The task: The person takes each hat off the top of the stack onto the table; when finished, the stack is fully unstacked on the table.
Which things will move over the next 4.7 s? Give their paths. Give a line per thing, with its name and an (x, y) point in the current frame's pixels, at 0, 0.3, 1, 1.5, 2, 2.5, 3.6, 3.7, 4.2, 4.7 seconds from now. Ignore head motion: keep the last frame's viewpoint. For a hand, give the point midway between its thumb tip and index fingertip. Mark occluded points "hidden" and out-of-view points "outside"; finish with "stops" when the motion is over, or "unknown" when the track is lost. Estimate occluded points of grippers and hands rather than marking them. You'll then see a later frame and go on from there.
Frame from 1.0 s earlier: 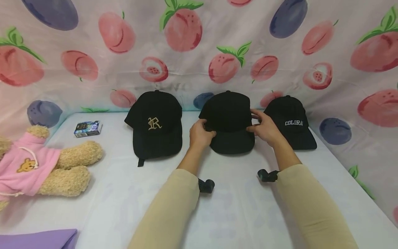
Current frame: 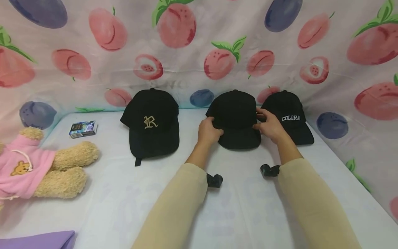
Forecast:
left hand: (218, 124) (221, 123) (225, 123) (226, 124) (225, 123) (226, 123) (224, 122) (221, 121) (208, 119) (203, 116)
right hand: (255, 117) (258, 116) (261, 115) (262, 115) (261, 114) (261, 113) (267, 106) (266, 104) (252, 98) (241, 97)

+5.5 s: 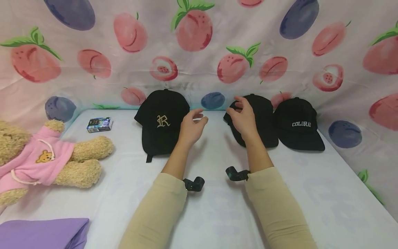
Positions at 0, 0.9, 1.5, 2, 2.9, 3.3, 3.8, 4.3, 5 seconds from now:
left hand: (207, 113) (193, 114) (185, 111) (170, 110) (143, 126) (147, 126) (150, 125) (151, 125) (152, 122)
right hand: (232, 103) (213, 103) (201, 104) (191, 108) (186, 123) (186, 123) (185, 126) (186, 125) (187, 122)

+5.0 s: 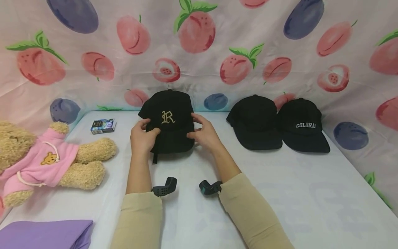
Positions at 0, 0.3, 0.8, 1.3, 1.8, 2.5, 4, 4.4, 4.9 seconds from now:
black cap with gold letter R: (169, 121) (170, 119) (172, 117) (173, 116) (175, 114) (182, 112) (199, 115) (205, 117) (212, 118)
left hand: (155, 124) (155, 122) (158, 120) (159, 119) (161, 118) (167, 116) (185, 119) (191, 123) (199, 125)
right hand: (190, 124) (191, 122) (193, 120) (195, 118) (197, 117) (203, 115) (220, 116) (223, 118) (229, 119)

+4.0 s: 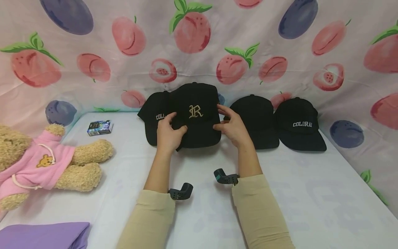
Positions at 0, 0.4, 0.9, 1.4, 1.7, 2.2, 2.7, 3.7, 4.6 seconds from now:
black cap with gold letter R: (196, 115) (201, 117) (208, 118) (211, 118) (211, 119) (212, 116) (209, 118) stops
left hand: (182, 119) (188, 123) (196, 125) (200, 125) (201, 126) (203, 125) (201, 127) (201, 129) (204, 132)
right hand: (216, 115) (220, 117) (226, 118) (230, 118) (230, 117) (229, 117) (226, 118) (222, 121) (218, 123)

